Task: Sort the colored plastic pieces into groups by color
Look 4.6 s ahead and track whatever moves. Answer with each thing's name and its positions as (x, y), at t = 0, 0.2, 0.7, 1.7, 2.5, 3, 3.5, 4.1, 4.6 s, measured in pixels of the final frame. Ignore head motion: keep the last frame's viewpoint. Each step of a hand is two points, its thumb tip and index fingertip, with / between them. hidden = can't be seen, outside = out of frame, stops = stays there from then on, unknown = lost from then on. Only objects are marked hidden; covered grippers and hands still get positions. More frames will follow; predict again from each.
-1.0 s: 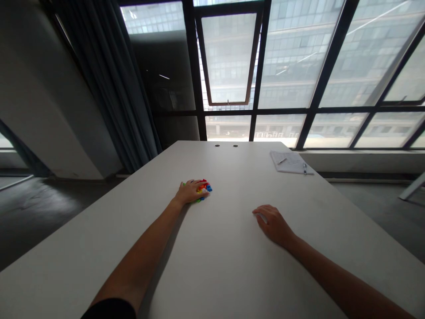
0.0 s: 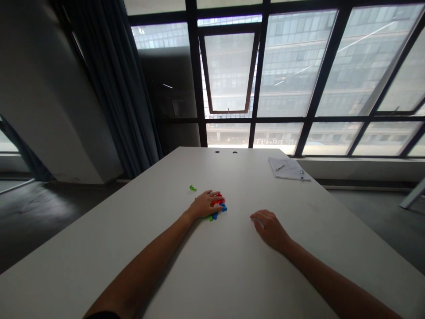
pile of colored plastic pieces: (217, 206) (239, 224) (240, 238) stops
green plastic piece: (193, 188) (193, 188) (193, 188) (225, 220) stops
red plastic piece: hidden hidden hidden hidden (236, 202) (221, 189) (221, 185) stops
red plastic piece: hidden hidden hidden hidden (252, 217) (250, 218) (247, 213) (242, 208) (225, 195)
left hand: (222, 208)/(224, 200) (245, 229)/(247, 216) (220, 195)/(219, 187) (229, 213)/(236, 210) (238, 208)/(236, 203) (220, 192)/(216, 184) (221, 197)/(222, 193) (239, 212)/(236, 209) (225, 198)/(226, 196)
right hand: (255, 220)/(250, 219) (257, 216)/(252, 213) (257, 213)/(252, 212) (254, 217)/(248, 215) (252, 207)/(247, 205) (256, 220)/(247, 216) (249, 217)/(245, 213) (249, 212)/(243, 207) (249, 214)/(241, 207)

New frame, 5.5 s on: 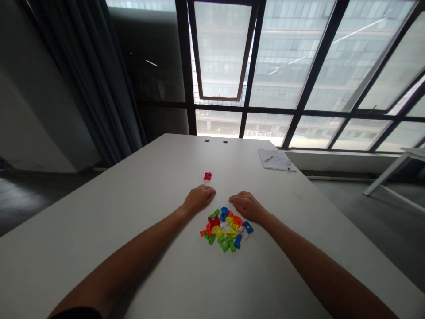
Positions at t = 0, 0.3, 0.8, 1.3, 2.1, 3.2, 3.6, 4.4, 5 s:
green plastic piece: (215, 214) (215, 214) (215, 214) (215, 214) (215, 214) (215, 214) (215, 214) (215, 214) (226, 205)
red plastic piece: (212, 222) (212, 222) (214, 220) (222, 195) (228, 198) (207, 178) stops
left hand: (214, 195)/(216, 196) (207, 216)/(212, 216) (212, 220)/(213, 219) (223, 199)/(220, 200) (218, 198)/(222, 196) (212, 189)/(212, 178) (214, 213)/(219, 209) (222, 202)/(223, 202) (223, 205)/(226, 203)
right hand: (235, 204)/(229, 203) (235, 204)/(230, 204) (235, 205)/(229, 204) (229, 204)/(227, 194) (230, 201)/(229, 195) (232, 202)/(228, 202) stops

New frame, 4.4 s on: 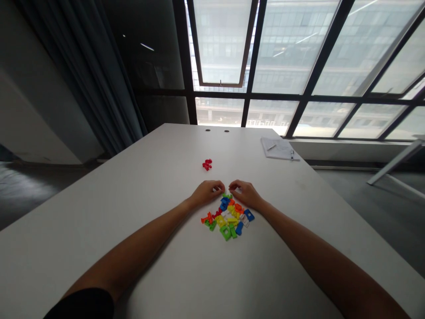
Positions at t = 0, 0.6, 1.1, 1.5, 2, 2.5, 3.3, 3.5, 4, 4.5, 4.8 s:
green plastic piece: (227, 196) (227, 193) (225, 185) (231, 185) (233, 185) (235, 174) (207, 175) stops
left hand: (223, 190)/(224, 190) (224, 193)/(227, 191) (225, 191)/(227, 178) (225, 194)/(231, 179) (215, 184)/(219, 181) (213, 185)/(216, 185) (210, 187)/(212, 188) (212, 193)/(215, 193) (218, 204)/(224, 200) (221, 200)/(222, 199) (222, 198)/(221, 198)
right hand: (232, 191)/(229, 188) (232, 191)/(229, 191) (232, 192)/(227, 185) (232, 189)/(231, 184) (237, 187)/(234, 184) (239, 182)/(237, 176) (229, 189)/(224, 186) (238, 200)/(233, 201) (238, 203)/(231, 202) (235, 202)/(230, 197) (237, 195)/(231, 192)

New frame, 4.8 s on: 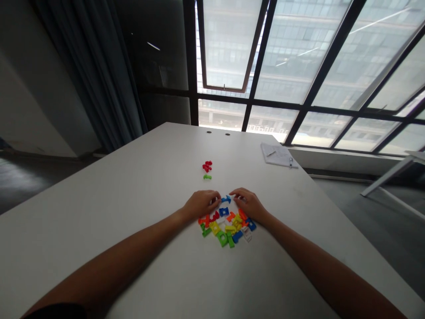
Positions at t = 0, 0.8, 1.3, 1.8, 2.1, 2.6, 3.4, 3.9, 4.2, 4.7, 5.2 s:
blue plastic piece: (226, 199) (227, 197) (233, 191) (249, 167) (253, 166) stops
blue plastic piece: (224, 212) (224, 212) (224, 212) (224, 212) (224, 212) (225, 209) (236, 189) (249, 175) (253, 168) stops
orange plastic piece: hidden hidden (239, 212) (239, 212) (239, 212) (239, 212) (239, 212) (239, 212) (239, 212) (239, 212) (238, 198)
left hand: (220, 201)/(220, 201) (220, 202)/(223, 201) (220, 203)/(223, 202) (219, 202)/(222, 202) (220, 202)/(222, 202) (224, 213)/(223, 207) (219, 201)/(222, 197) stops
right hand: (236, 198)/(230, 196) (236, 201)/(228, 201) (240, 194)/(235, 194) (248, 176)/(249, 171) (248, 176)/(250, 170) (236, 198)/(231, 197) (240, 192)/(237, 189) (252, 181)/(252, 175) (252, 175)/(256, 167) (243, 194)/(240, 193) (239, 202)/(234, 200)

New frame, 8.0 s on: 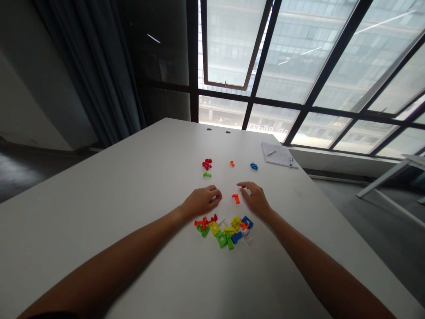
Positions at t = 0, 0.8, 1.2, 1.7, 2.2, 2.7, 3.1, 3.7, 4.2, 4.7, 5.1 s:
orange plastic piece: (236, 198) (238, 171) (234, 165) stops
blue plastic piece: (247, 222) (247, 222) (247, 222) (247, 222) (242, 200) (248, 193) (250, 185) (256, 170) stops
yellow plastic piece: hidden hidden hidden hidden (237, 219) (237, 219) (237, 219) (237, 219) (237, 219) (237, 216) (236, 196)
left hand: (219, 199)/(220, 200) (219, 199)/(220, 200) (219, 199)/(220, 199) (218, 200)/(219, 200) (219, 199)/(220, 200) (219, 199)/(220, 200) (218, 199)/(220, 200) (218, 200)/(220, 200) (218, 200)/(220, 200) (219, 201)/(220, 201) (229, 206)/(231, 194)
right hand: (241, 191)/(236, 188) (237, 177)/(237, 171) (236, 170)/(236, 159) (246, 212)/(241, 211) (246, 200)/(243, 196) (251, 195)/(248, 193) (254, 186)/(250, 184) (259, 176)/(256, 172) (242, 208)/(236, 206) (236, 215)/(236, 216) (235, 190)/(234, 193)

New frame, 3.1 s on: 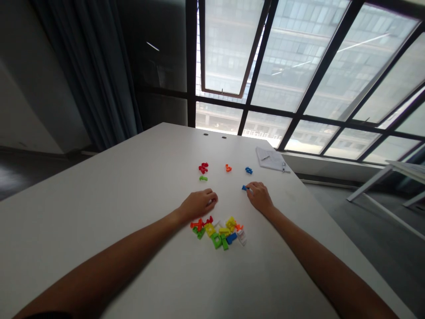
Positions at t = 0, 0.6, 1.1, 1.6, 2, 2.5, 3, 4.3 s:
blue plastic piece: (245, 188) (251, 174) stops
yellow plastic piece: (232, 221) (232, 221) (232, 221) (232, 218) (232, 198) (222, 193) (228, 196) (228, 184)
left hand: (214, 202)/(215, 202) (214, 202)/(216, 203) (214, 202)/(215, 203) (215, 203)/(216, 204) (225, 208)/(227, 196) (224, 203)/(220, 193) (218, 201)/(217, 201) (231, 222)/(231, 219)
right hand: (248, 189)/(245, 187) (254, 179)/(251, 176) (237, 210)/(231, 209) (231, 217)/(231, 217) (230, 193)/(229, 195) (224, 198)/(226, 195) (234, 194)/(232, 195) (234, 193)/(230, 187)

